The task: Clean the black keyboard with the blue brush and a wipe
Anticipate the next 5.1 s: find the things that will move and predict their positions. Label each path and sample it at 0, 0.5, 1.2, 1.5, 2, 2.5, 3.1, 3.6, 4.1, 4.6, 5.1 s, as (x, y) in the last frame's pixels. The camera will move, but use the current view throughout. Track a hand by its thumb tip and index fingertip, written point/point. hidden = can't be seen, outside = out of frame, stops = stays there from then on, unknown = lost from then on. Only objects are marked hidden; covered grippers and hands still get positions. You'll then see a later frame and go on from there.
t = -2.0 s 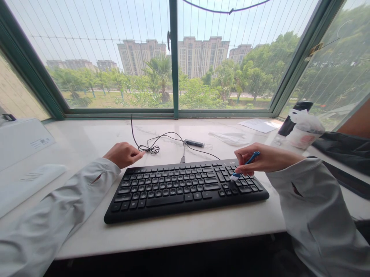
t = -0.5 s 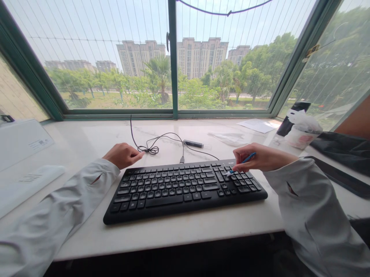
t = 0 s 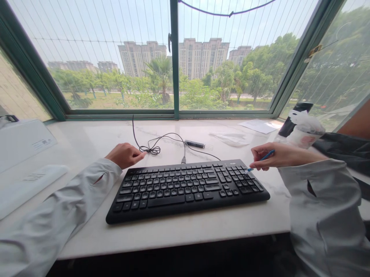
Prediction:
small blue brush: (260, 161) (246, 152) (246, 155) (248, 158) (256, 168) (260, 172) (254, 166) (253, 169) (239, 160) (194, 164) (188, 171)
left hand: (146, 154)/(133, 164) (146, 154)/(132, 163) (146, 154)/(132, 163) (146, 154)/(132, 163) (146, 154)/(132, 163) (146, 154)/(132, 164) (146, 155)/(132, 163) (146, 154)/(132, 163) (147, 153)/(134, 162) (165, 173)/(165, 157) (170, 168)/(170, 165)
right hand: (250, 168)/(262, 167) (235, 151)/(245, 155) (234, 155)/(245, 157) (235, 159)/(248, 160) (240, 171)/(255, 171) (245, 175)/(261, 176) (246, 173)/(255, 174) (248, 177)/(249, 176) (235, 170)/(231, 166) (189, 169)/(183, 170) (185, 176)/(178, 177)

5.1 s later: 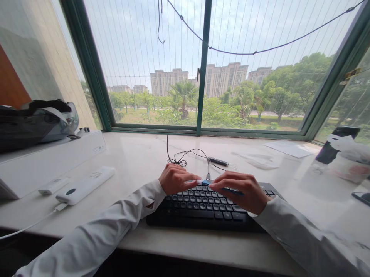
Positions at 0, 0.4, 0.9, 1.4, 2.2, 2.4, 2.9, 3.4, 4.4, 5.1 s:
small blue brush: (220, 187) (223, 186) (223, 185) (224, 183) (221, 187) (226, 181) (204, 200) (210, 206) (279, 174) (237, 160)
left hand: (200, 181)/(200, 179) (200, 183)/(200, 176) (200, 182)/(199, 179) (199, 180)/(199, 179) (200, 184)/(198, 181) (193, 177)/(192, 174) (172, 158)/(166, 165) (172, 158)/(167, 165) (172, 158)/(166, 167) (172, 160)/(166, 168)
right hand: (217, 191)/(211, 191) (217, 188)/(213, 188) (216, 186)/(212, 187) (216, 185)/(212, 185) (211, 188)/(209, 187) (213, 183)/(216, 185) (192, 201)/(202, 203) (202, 209)/(208, 211) (268, 178)/(270, 183) (232, 164)/(238, 165)

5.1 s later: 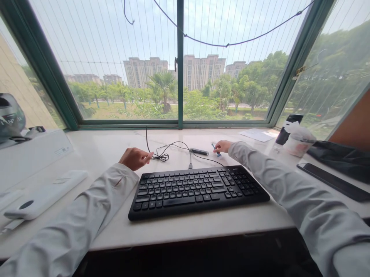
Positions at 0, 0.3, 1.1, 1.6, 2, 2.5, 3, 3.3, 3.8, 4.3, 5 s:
white wipe: (227, 148) (227, 148) (227, 148) (226, 144) (222, 147) (231, 141) (251, 154) (237, 181) (245, 177) (255, 174) (261, 176)
left hand: (153, 154)/(148, 164) (154, 154)/(148, 164) (154, 155)/(148, 164) (155, 155)/(149, 164) (155, 155)/(149, 164) (155, 155)/(149, 164) (158, 157)/(151, 166) (165, 166)/(154, 172) stops
right hand: (212, 152)/(217, 153) (211, 148)/(212, 146) (225, 149)/(228, 146) (228, 142)/(231, 144) (227, 149)/(228, 148) (238, 129)/(240, 129) (258, 138)/(257, 142) (244, 176)/(233, 168) (241, 174)/(232, 165) (237, 172)/(228, 167) (235, 172)/(225, 168)

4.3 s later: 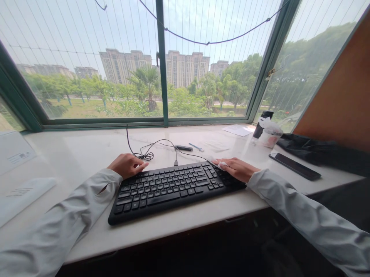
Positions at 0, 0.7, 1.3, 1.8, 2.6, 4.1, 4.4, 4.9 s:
white wipe: (219, 162) (216, 163) (226, 165) (223, 165) (223, 177) (225, 171) (221, 166) (229, 176)
right hand: (219, 166)/(211, 161) (217, 166)/(209, 162) (230, 171)/(222, 165) (225, 171)/(217, 164) (229, 193)/(218, 180) (226, 176)/(218, 167) (223, 171)/(215, 164) (233, 184)/(223, 176)

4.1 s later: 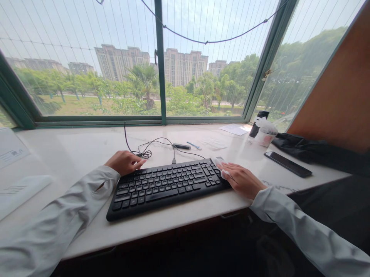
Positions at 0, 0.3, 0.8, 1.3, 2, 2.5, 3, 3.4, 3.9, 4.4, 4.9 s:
white wipe: (222, 168) (218, 164) (225, 173) (235, 178) (223, 167) (225, 167) (237, 179) (239, 180) (230, 169) (224, 163) (237, 176)
right hand: (222, 173)/(215, 165) (219, 168)/(212, 162) (229, 181)/(219, 173) (241, 185)/(229, 178) (225, 170)/(218, 163) (228, 172)/(219, 166) (243, 185)/(230, 177) (248, 188)/(236, 179) (232, 172)/(225, 166) (228, 165)/(222, 166) (244, 184)/(234, 177)

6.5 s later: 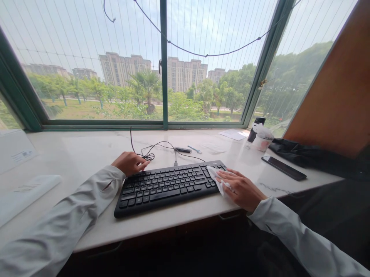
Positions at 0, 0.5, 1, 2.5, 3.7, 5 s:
white wipe: (218, 179) (224, 188) (252, 179) (212, 171) (209, 167) (206, 166)
right hand: (221, 184)/(213, 179) (230, 198)/(219, 186) (256, 173)/(246, 169) (212, 179)/(208, 170) (210, 171)/(205, 168) (206, 168)/(204, 168)

